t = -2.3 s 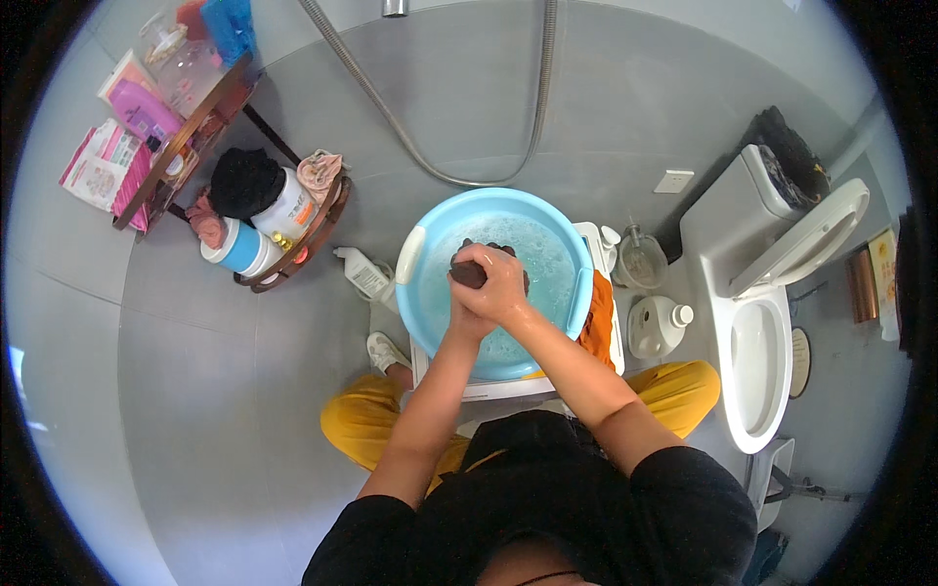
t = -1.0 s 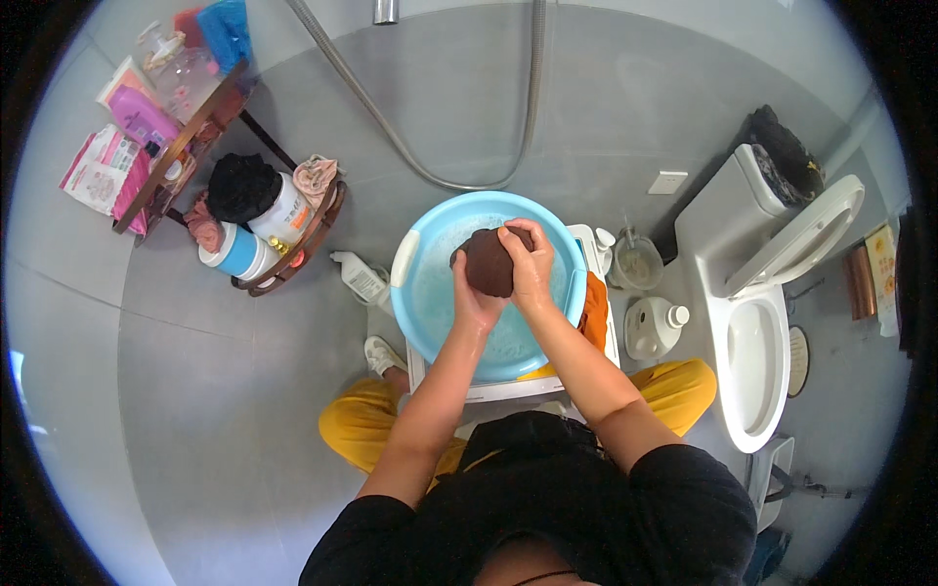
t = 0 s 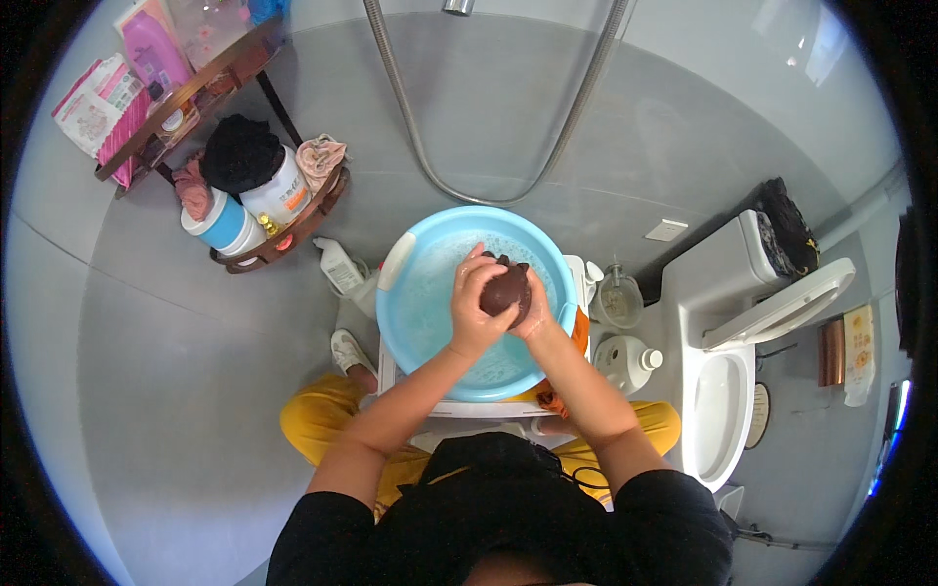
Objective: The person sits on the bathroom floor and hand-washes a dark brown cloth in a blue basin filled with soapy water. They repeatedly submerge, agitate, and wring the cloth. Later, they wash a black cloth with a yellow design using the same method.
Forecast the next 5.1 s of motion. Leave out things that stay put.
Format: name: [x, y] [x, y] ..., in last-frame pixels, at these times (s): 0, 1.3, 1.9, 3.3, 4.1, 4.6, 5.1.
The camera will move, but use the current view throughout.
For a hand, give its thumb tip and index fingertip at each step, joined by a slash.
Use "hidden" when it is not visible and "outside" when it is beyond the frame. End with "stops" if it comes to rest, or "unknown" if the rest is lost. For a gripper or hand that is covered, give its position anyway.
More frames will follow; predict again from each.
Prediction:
dark brown cloth: [506, 293] [492, 308] [479, 346] [345, 388] [421, 410] stops
left hand: [513, 296]/[502, 271] [519, 350]/[517, 349] [502, 363]/[504, 360] [378, 375]/[348, 373] [426, 349]/[428, 340] [530, 294]/[538, 291] [633, 262]/[641, 258]
right hand: [522, 262]/[501, 263] [478, 293]/[481, 289] [473, 295]/[480, 289] [497, 304]/[489, 298] [543, 303]/[535, 299] [632, 280]/[624, 272] [789, 238]/[795, 230]

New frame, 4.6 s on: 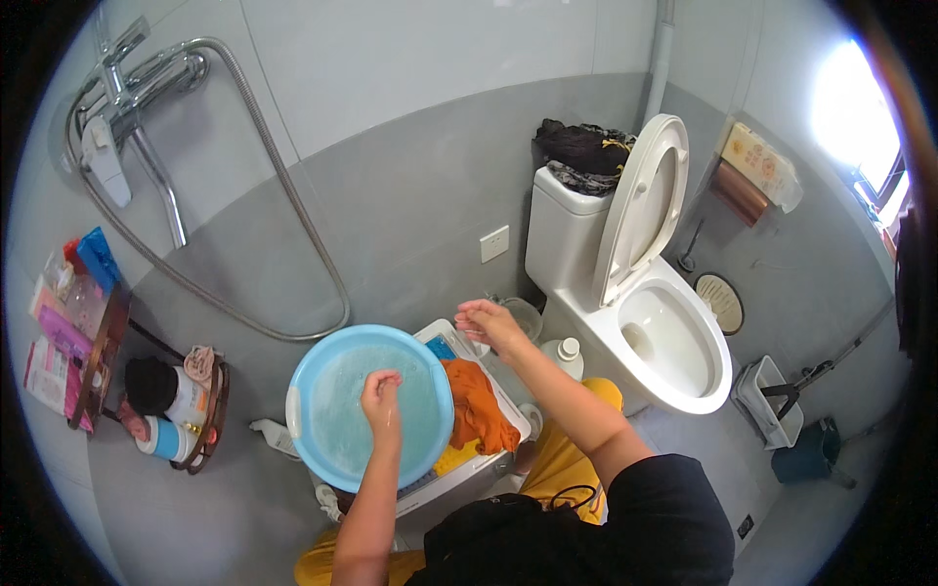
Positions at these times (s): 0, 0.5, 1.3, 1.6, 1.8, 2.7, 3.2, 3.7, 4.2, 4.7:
black cloth with yellow design: [582, 146] [570, 141] [372, 289] [356, 386] [369, 401] [384, 389] [382, 399] [339, 348] [349, 361] [375, 402]
left hand: [393, 380]/[397, 374] [456, 299]/[461, 290] [360, 340]/[375, 322] [329, 404]/[343, 398] [328, 417]/[328, 413] [400, 442]/[397, 420] [346, 378]/[349, 372] [276, 339]/[291, 327] [317, 387]/[335, 387] [359, 418]/[346, 420]
right hand: [469, 311]/[461, 310] [584, 159]/[584, 147] [419, 267]/[389, 238] [372, 373]/[352, 343] [384, 390]/[372, 363] [399, 416]/[392, 394] [397, 379]/[389, 363] [374, 359]/[361, 342] [331, 341]/[319, 325] [411, 393]/[388, 381]

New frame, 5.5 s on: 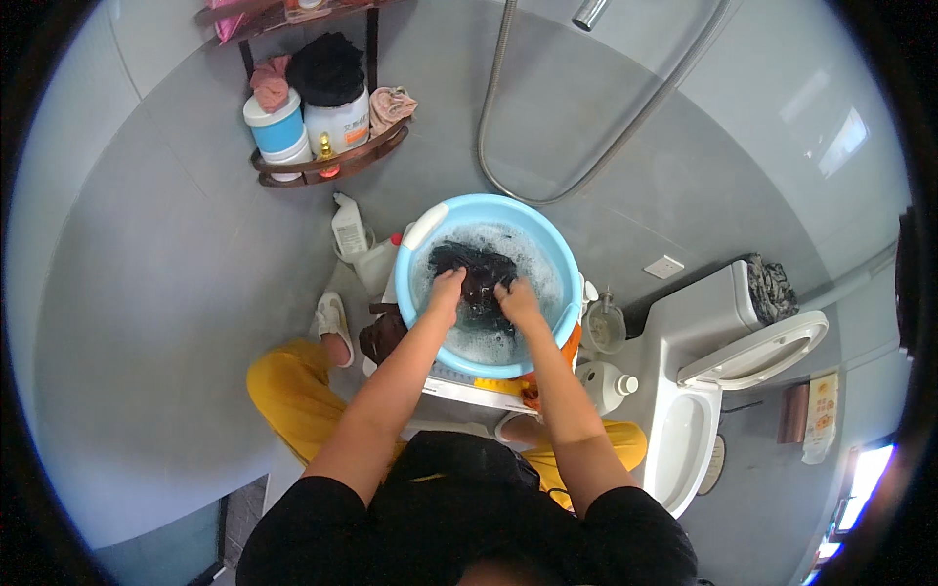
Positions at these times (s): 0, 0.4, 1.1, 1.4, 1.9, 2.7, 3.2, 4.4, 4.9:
black cloth with yellow design: [478, 280] [517, 252] [507, 275] [490, 292] [479, 285] [493, 286] [483, 277] [522, 264] [516, 283]
left hand: [463, 268]/[459, 270] [477, 276]/[485, 280] [478, 286]/[480, 282] [467, 275]/[465, 272] [454, 276]/[446, 266] [459, 265]/[471, 272] [462, 260]/[472, 254] [453, 259]/[455, 260] [460, 254]/[468, 246]
right hand: [496, 285]/[508, 282] [566, 189]/[548, 192] [535, 227]/[522, 225] [497, 289]/[512, 279] [492, 308]/[498, 298] [511, 237]/[496, 239] [494, 319]/[499, 291] [556, 233]/[540, 196] [551, 244]/[543, 221]

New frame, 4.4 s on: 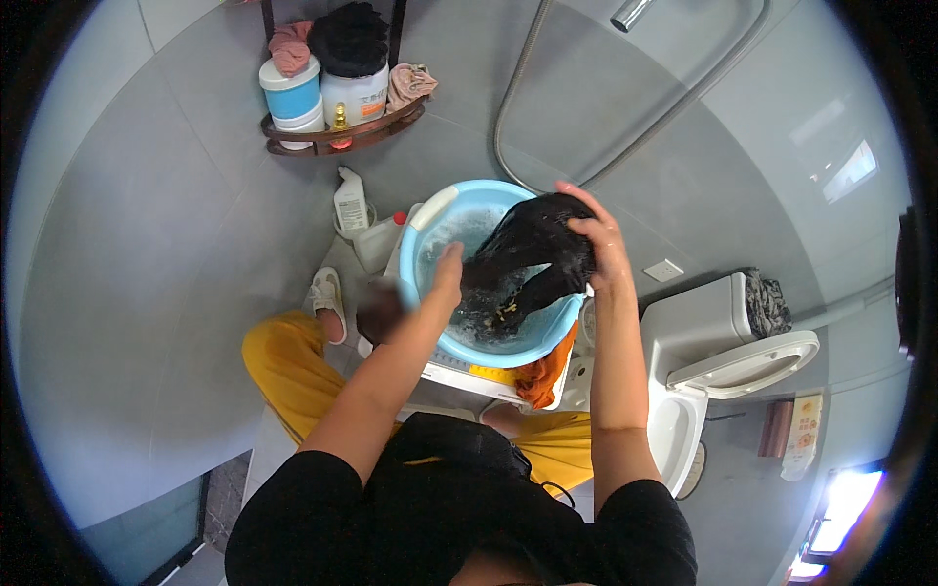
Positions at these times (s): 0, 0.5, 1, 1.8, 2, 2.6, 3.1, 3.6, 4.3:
black cloth with yellow design: [529, 253] [521, 272] [492, 280] [493, 302] [487, 295] [482, 295] [485, 278] stops
left hand: [458, 242]/[459, 244] [466, 238]/[473, 230] [457, 231]/[461, 222] [451, 237]/[463, 237] [454, 236]/[477, 237] [467, 239]/[476, 244] [447, 229]/[453, 227] [448, 237]/[449, 234] [463, 225]/[481, 231]
right hand: [571, 226]/[557, 188] [562, 237]/[555, 213] [520, 280]/[519, 244] [484, 268]/[498, 251] [472, 273]/[482, 243] [495, 244]/[501, 248] [499, 269]/[509, 251] [495, 272]/[505, 256] [466, 296]/[470, 281]

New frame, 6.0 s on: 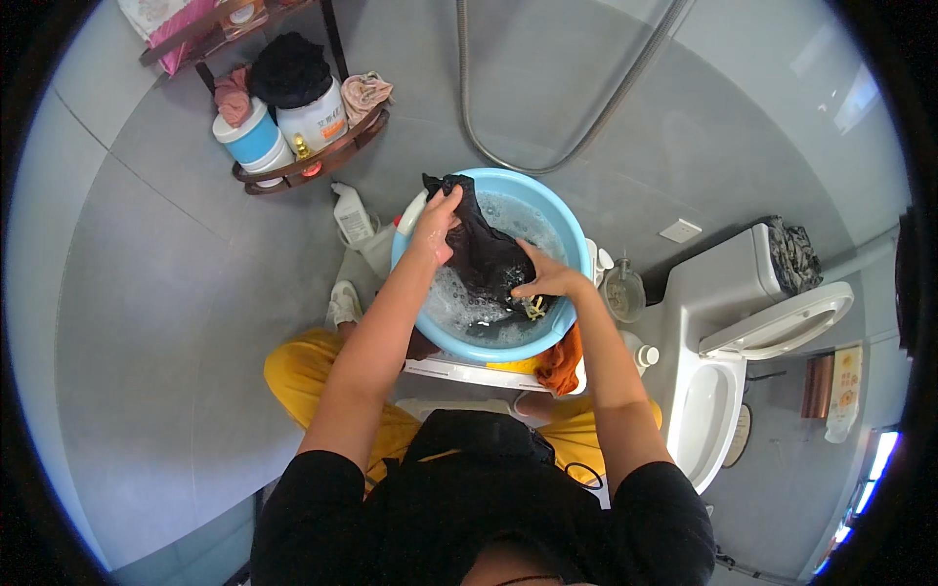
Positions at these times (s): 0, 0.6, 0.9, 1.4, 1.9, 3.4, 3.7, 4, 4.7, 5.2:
black cloth with yellow design: [485, 255] [494, 239] [524, 243] [497, 267] [507, 275] [515, 234] [503, 269] [482, 269] [490, 258] [482, 263]
left hand: [460, 185]/[467, 184] [438, 183]/[443, 191] [458, 209]/[448, 211] [472, 267]/[475, 239] [463, 247]/[459, 237] [448, 238]/[452, 238] [444, 233]/[453, 235] [442, 240]/[435, 233] [447, 238]/[452, 240] [455, 225]/[479, 219]
right hand: [514, 293]/[520, 238] [556, 243]/[559, 211] [583, 226]/[585, 197] [512, 265]/[498, 238] [499, 261]/[495, 241] [523, 185]/[524, 182] [504, 265]/[510, 242] [506, 265]/[506, 245] [505, 260]/[507, 240] [487, 257]/[491, 223]

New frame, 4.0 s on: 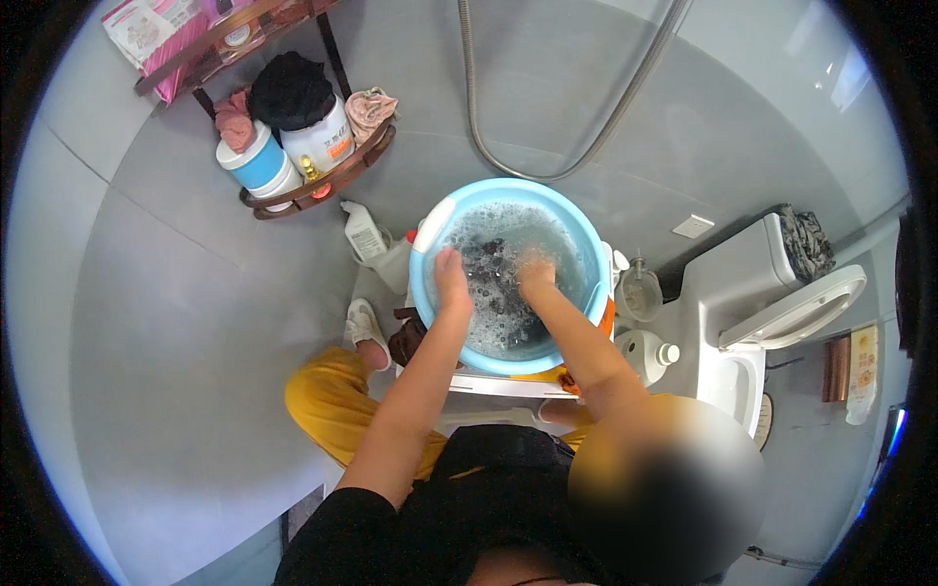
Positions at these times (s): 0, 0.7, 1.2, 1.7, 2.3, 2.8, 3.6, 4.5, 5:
black cloth with yellow design: [498, 280] [505, 268] [499, 275] [511, 289] [504, 266] [511, 273] [521, 280] [512, 274] [523, 276]
left hand: [456, 254]/[448, 248] [461, 251]/[466, 253] [468, 239]/[492, 231] [498, 248]/[500, 246] [481, 238]/[466, 219] [468, 245]/[476, 240] [485, 240]/[500, 243] [490, 250]/[473, 248] [490, 219]/[484, 233]
right hand: [522, 274]/[520, 254] [520, 270]/[521, 249] [505, 270]/[505, 235] [519, 245]/[523, 238] [516, 286]/[522, 230] [526, 261]/[535, 256] [546, 238]/[551, 251] [517, 270]/[533, 245] [541, 293]/[551, 245]

